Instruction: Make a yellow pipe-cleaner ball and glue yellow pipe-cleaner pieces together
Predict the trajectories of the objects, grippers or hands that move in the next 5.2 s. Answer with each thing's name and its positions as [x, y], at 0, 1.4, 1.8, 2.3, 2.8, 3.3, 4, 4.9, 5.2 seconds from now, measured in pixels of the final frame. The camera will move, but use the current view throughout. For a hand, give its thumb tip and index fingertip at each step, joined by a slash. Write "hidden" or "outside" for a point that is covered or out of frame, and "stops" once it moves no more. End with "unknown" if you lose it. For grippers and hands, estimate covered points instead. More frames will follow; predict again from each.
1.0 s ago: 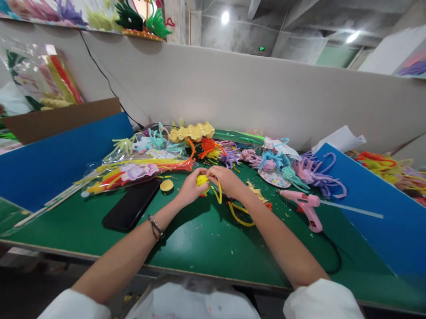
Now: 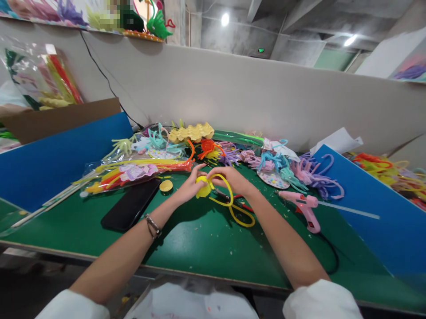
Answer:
yellow pipe-cleaner ball with long stem: [204, 186] [204, 182] stops
right hand: [211, 182]/[208, 184] [210, 181]/[211, 184] [210, 181]/[214, 183] [208, 179]/[213, 178] [210, 176]/[210, 174] [207, 176]/[207, 178] [206, 176]/[209, 180] stops

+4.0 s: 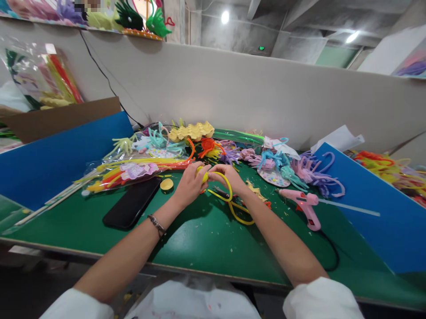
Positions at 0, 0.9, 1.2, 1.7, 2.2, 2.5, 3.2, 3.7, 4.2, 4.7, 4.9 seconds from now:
left hand: [205, 178]/[212, 166] [206, 181]/[204, 162] [207, 182]/[205, 162] [208, 182]/[211, 166] [207, 181]/[212, 167] [205, 179]/[204, 163] [205, 181]/[208, 167] [204, 181]/[210, 168] [207, 180]/[216, 174] [207, 182]/[207, 165] [208, 183]/[207, 167]

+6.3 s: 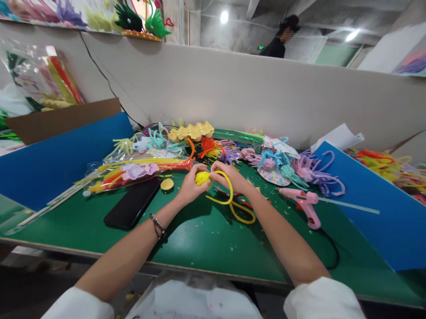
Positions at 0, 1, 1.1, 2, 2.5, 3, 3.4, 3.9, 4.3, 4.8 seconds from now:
yellow pipe-cleaner ball with long stem: [202, 179] [204, 185] [205, 187] [200, 190] [199, 187] [194, 177] [189, 173] stops
left hand: [209, 181]/[206, 168] [212, 184]/[210, 172] [212, 186]/[211, 175] [207, 189]/[207, 175] [204, 185]/[207, 181] [200, 166]/[197, 167] [191, 160]/[190, 164] [188, 161]/[189, 164] stops
right hand: [210, 175]/[214, 177] [209, 180]/[213, 184] [208, 182]/[214, 185] [206, 185]/[208, 190] [210, 169]/[206, 171] [204, 171]/[195, 171] [192, 180]/[185, 180] [188, 183]/[180, 184] [184, 190]/[180, 183] [187, 195]/[181, 188]

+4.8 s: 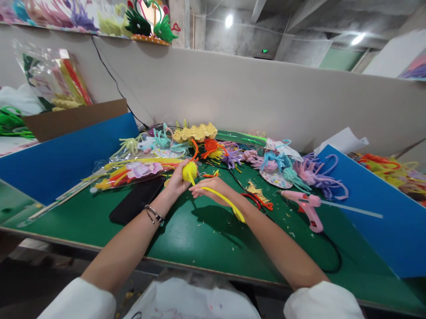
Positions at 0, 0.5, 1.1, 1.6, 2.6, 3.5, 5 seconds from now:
right hand: [190, 194]/[184, 187] [188, 196]/[181, 193] [193, 188]/[186, 190] [193, 185]/[188, 195] [189, 193]/[193, 210] [191, 191]/[195, 216] [227, 195]/[196, 250]

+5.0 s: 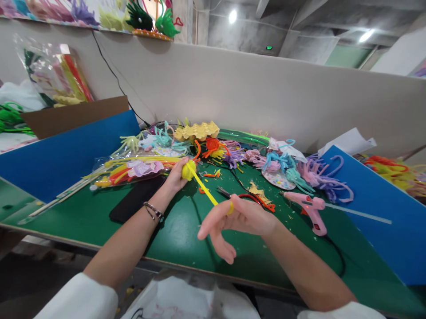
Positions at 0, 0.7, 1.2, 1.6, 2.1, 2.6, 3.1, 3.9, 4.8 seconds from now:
yellow pipe-cleaner ball with long stem: [188, 170] [190, 171] [200, 182] [201, 179] [195, 174] [191, 172] [190, 171] [207, 189] [203, 190]
left hand: [190, 158]/[188, 160] [189, 158]/[192, 161] [206, 166]/[207, 172] [205, 166]/[203, 169] [197, 164]/[195, 164] [192, 162]/[189, 164] [191, 162]/[189, 163] [215, 178]/[215, 180] [217, 178]/[219, 181]
right hand: [230, 199]/[197, 257] [212, 197]/[210, 191] [202, 181]/[200, 180] [199, 184]/[202, 197] [196, 199]/[191, 214] [199, 236]/[193, 248] [206, 299]/outside [219, 169]/[217, 175] [232, 158]/[231, 164]

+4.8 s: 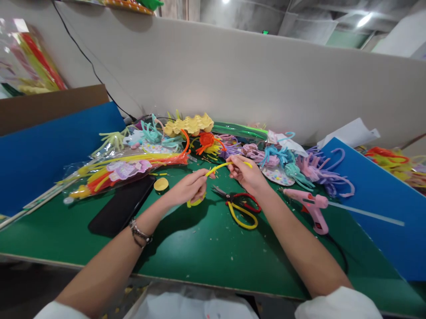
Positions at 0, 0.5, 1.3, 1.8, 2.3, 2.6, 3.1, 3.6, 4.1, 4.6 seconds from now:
yellow pipe-cleaner ball with long stem: [196, 195] [192, 196] [192, 196] [192, 196] [193, 196] [193, 195] [195, 194] [199, 187] [192, 186] [193, 187]
left hand: [211, 180]/[214, 183] [206, 176]/[208, 180] [207, 174]/[203, 184] [206, 170]/[208, 184] [203, 161]/[205, 184] [209, 167]/[213, 183] [211, 174]/[210, 182] [206, 196]/[207, 180] [193, 186]/[202, 179] [197, 188]/[207, 184]
right hand: [228, 157]/[226, 163] [213, 169]/[204, 169] [216, 174]/[212, 176] [228, 165]/[221, 167] [203, 179]/[199, 183] [213, 167]/[207, 169] [211, 172]/[206, 176] [216, 168]/[211, 171] stops

